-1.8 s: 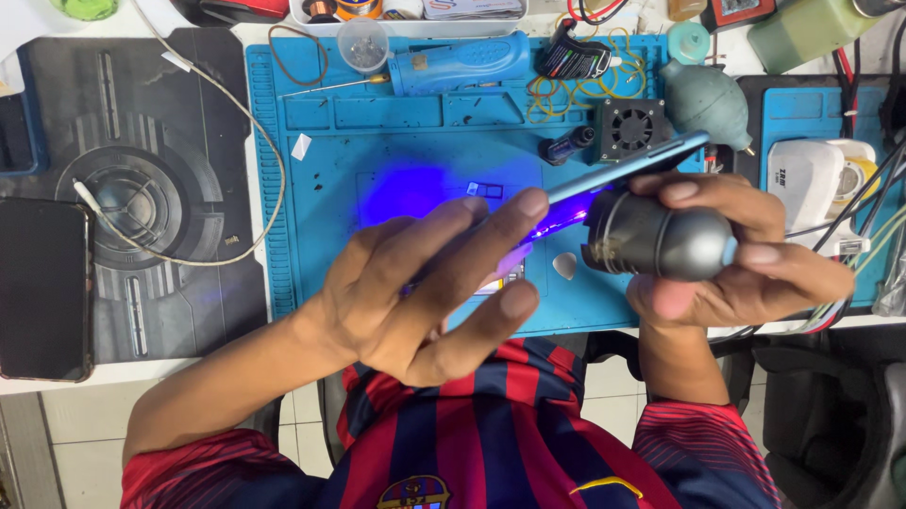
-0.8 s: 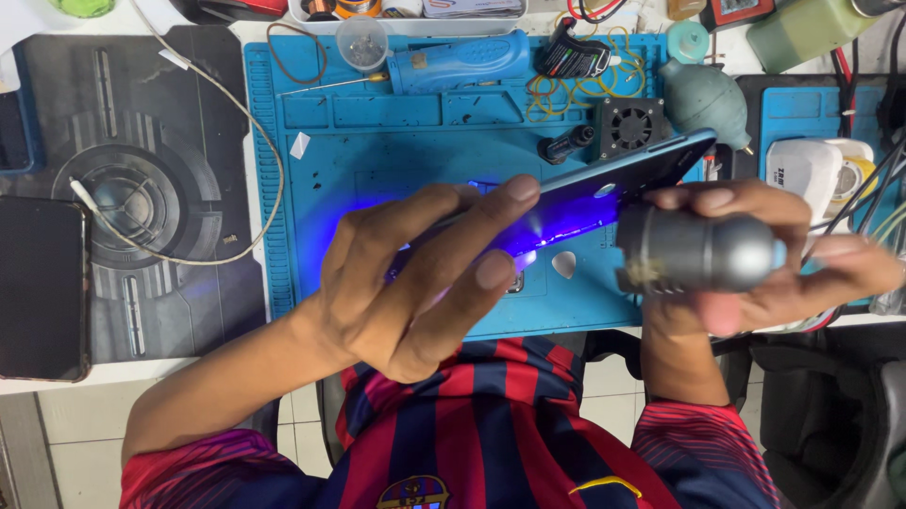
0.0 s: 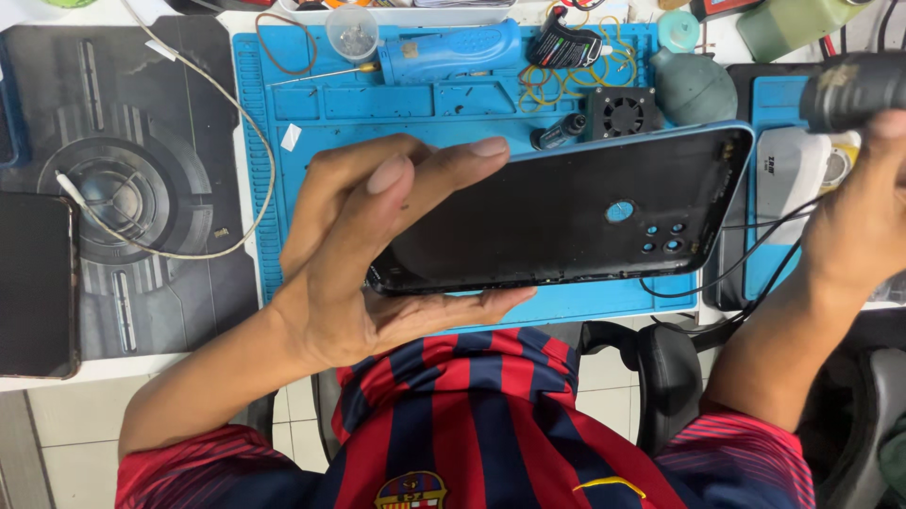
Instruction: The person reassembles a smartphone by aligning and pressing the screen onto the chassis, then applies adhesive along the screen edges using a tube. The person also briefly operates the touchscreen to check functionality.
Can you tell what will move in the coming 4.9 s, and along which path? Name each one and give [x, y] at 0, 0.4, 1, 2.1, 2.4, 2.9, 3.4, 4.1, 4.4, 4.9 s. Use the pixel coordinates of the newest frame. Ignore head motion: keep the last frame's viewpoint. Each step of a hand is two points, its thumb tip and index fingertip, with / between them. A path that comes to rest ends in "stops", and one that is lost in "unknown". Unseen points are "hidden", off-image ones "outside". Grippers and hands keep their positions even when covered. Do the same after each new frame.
grey UV flashlight: [858, 91] [839, 70] [791, 85] stops
blue phone back cover: [559, 215] [543, 217] [530, 224] [590, 215] [460, 220] [509, 213] [543, 193] [569, 203] [559, 220] [548, 223]
smartphone body with screen: hidden hidden hidden [432, 253] [424, 254] [493, 213] [533, 199] [530, 207] [514, 234] [504, 245]
left hand: [506, 278]/[423, 144] [491, 280]/[431, 151] [491, 291]/[418, 139] [392, 318]/[351, 183] [390, 300]/[352, 167] [506, 280]/[490, 170] [545, 259]/[559, 149] [569, 194]/[576, 166] [546, 230]/[565, 198] [532, 186]/[539, 171]
right hand: [883, 130]/[847, 106] [838, 91]/[832, 74] [816, 98]/[832, 60] [611, 264]/[597, 148] [464, 290]/[471, 182] [506, 280]/[526, 198] [519, 272]/[539, 190] [531, 239]/[534, 197] [523, 258]/[518, 225] [555, 282]/[492, 238]

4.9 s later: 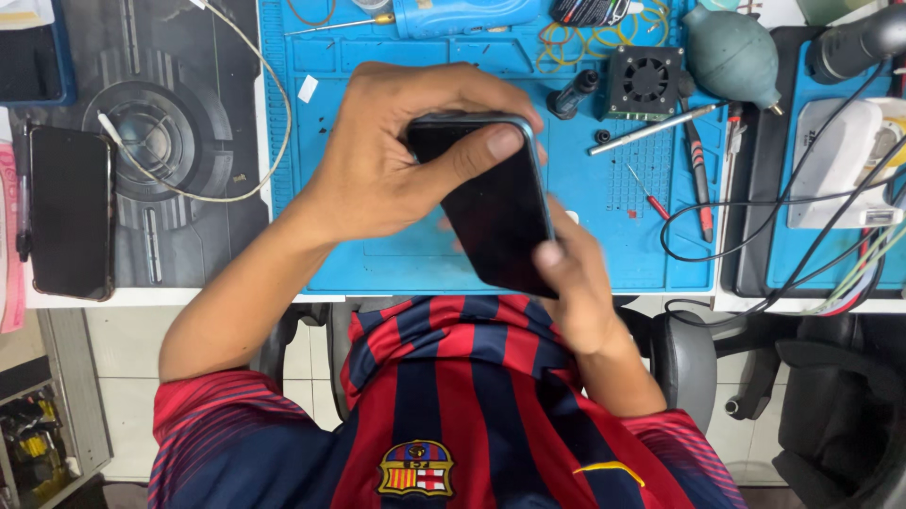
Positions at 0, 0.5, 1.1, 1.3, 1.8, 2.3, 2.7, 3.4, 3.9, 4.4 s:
blue phone back cover: [538, 184] [503, 187] [485, 199] [530, 215] [541, 214] [543, 210] [553, 217] [553, 213] [552, 214] [534, 152]
smartphone body with screen: [493, 205] [492, 202] [470, 213] [488, 231] [485, 227] [487, 223] [494, 228] [494, 227] [495, 228] [481, 177]
left hand: [513, 137]/[525, 123] [448, 149]/[462, 124] [430, 139]/[446, 130] [505, 165]/[522, 153] [517, 160]/[528, 157] [516, 158]/[537, 151] [535, 165]/[545, 158] [527, 161]/[541, 155] [530, 161]/[544, 155] [488, 89]/[495, 78]
right hand: [543, 248]/[491, 202] [562, 258]/[583, 226] [596, 272]/[494, 201] [551, 226]/[452, 208] [560, 233]/[452, 205] [562, 233]/[455, 191] [564, 210]/[484, 183] [567, 225]/[460, 197] [570, 228]/[455, 208] [526, 212]/[508, 184]

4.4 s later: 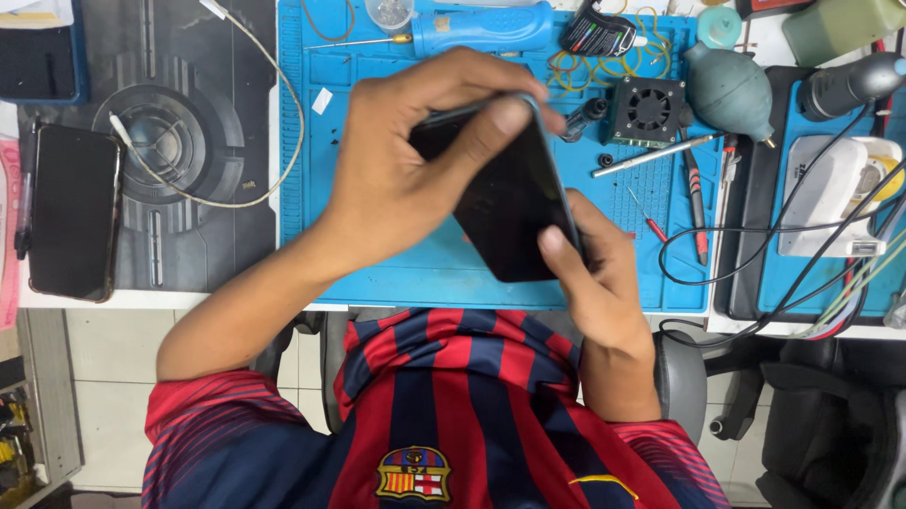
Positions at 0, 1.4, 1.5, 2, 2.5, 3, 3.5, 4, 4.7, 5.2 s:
blue phone back cover: [555, 170] [503, 210] [496, 215] [472, 222] [473, 216] [510, 202] [541, 153] [529, 207] hidden hidden
smartphone body with screen: [503, 191] [498, 226] [493, 220] [470, 223] [471, 218] [508, 208] [540, 179] [465, 222] [472, 203] [478, 199]
left hand: [523, 110]/[529, 100] [474, 241]/[467, 201] [461, 237]/[464, 207] [450, 235]/[455, 205] [422, 217]/[428, 193] [468, 229]/[469, 194] [475, 220]/[452, 129] [468, 172]/[479, 114] [487, 141]/[508, 94] [487, 140]/[507, 92]
right hand: [541, 226]/[522, 198] [574, 205]/[576, 190] [585, 216]/[583, 204] [551, 215]/[554, 210] [570, 216]/[574, 206] [537, 221]/[553, 205] [650, 183]/[655, 160] [556, 240]/[440, 229] [563, 187]/[428, 190] [551, 169]/[440, 181]

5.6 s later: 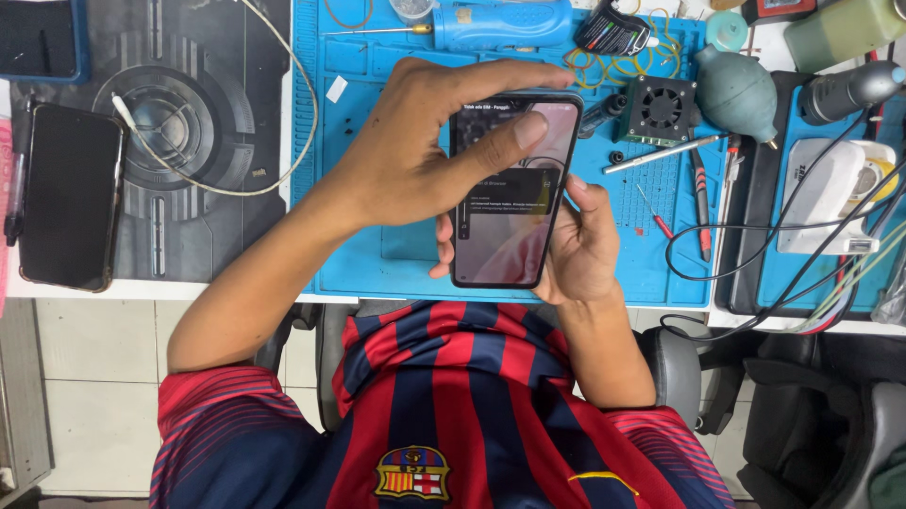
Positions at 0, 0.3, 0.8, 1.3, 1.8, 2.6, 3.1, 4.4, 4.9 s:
smartphone body with screen: [510, 192] [510, 192] [511, 195] [512, 196] [512, 196] [510, 199] [502, 188] [458, 301] [399, 217]
left hand: [529, 135]/[554, 85] [535, 133]/[554, 85] [541, 138]/[559, 86] [543, 141]/[561, 90] [539, 139]/[557, 92] [539, 129]/[555, 90] [525, 101]/[545, 62] [460, 318]/[441, 198] [400, 234]/[401, 210]
right hand: [579, 173]/[465, 176] [580, 172]/[460, 176] [583, 165]/[471, 173] [590, 166]/[500, 160] [586, 167]/[479, 163] [581, 177]/[469, 187] [588, 194]/[460, 167] [535, 240]/[457, 268] [507, 174]/[517, 149]

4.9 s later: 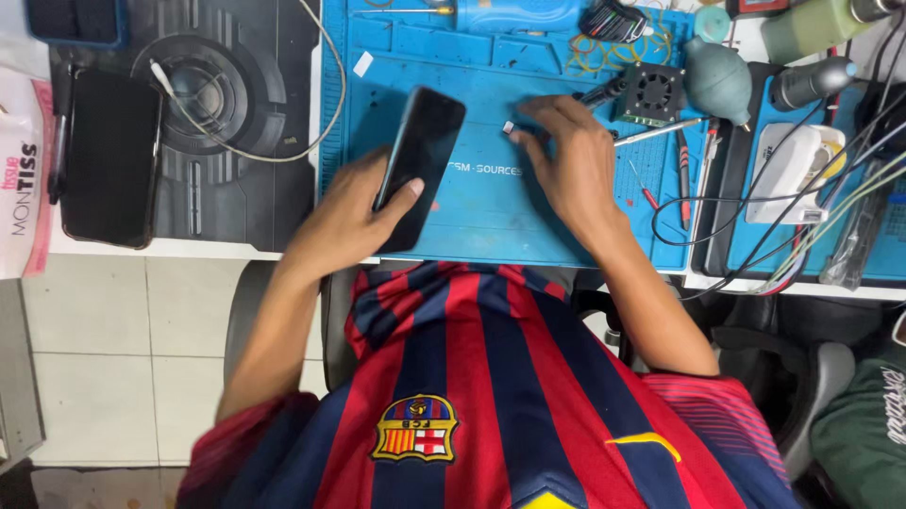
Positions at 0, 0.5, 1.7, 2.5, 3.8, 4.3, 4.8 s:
blue phone back cover: hidden [449, 122] [491, 132] hidden [515, 117] [607, 87] [630, 97]
smartphone body with screen: [418, 170] [445, 124] [483, 134] [512, 169] [509, 149] [550, 70] [569, 84]
SIM card tray: [515, 130] [524, 111] [565, 130] hidden hidden hidden hidden
left hand: [419, 185]/[419, 164] [423, 147]/[435, 106] [422, 162]/[471, 101] [451, 181]/[464, 162] [495, 151]/[493, 113] [504, 86]/[505, 80] [532, 107]/[536, 94]
right hand: [516, 132]/[527, 108] [514, 120]/[511, 109] [573, 130]/[575, 117] [599, 195]/[530, 125] [583, 136]/[581, 108] [623, 102]/outside [610, 182]/[634, 100]

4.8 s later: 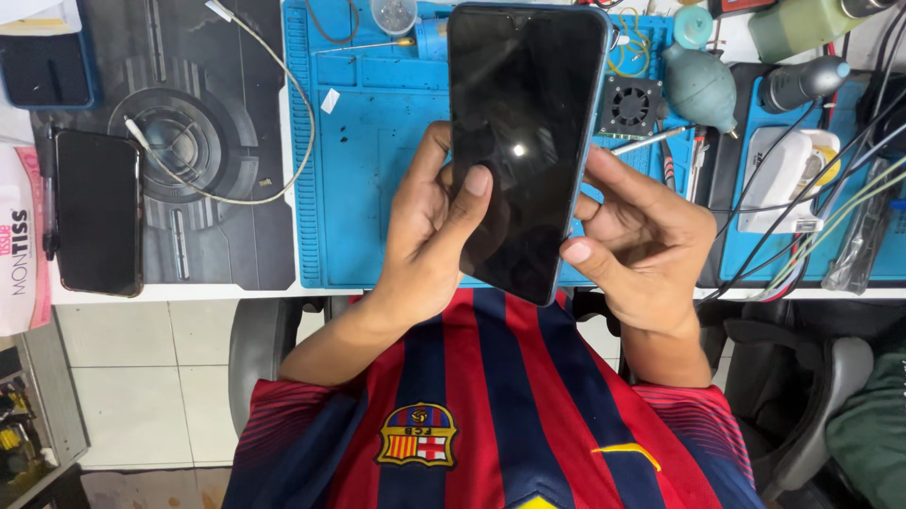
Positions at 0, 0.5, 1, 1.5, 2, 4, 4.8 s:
smartphone body with screen: [521, 150] [467, 148] [460, 216] [460, 218] [464, 204] stops
small black bottle cap: [590, 153] [590, 153] [590, 153] [588, 173] [608, 154] hidden hidden
left hand: [486, 171]/[493, 154] [489, 195]/[449, 133] [443, 258]/[421, 161] [432, 268]/[410, 191] [552, 198]/[553, 111] unknown
right hand: [570, 242]/[592, 158] [542, 222]/[559, 160] [519, 218]/[517, 191] [585, 174]/[609, 168] [602, 168]/[614, 155] unknown

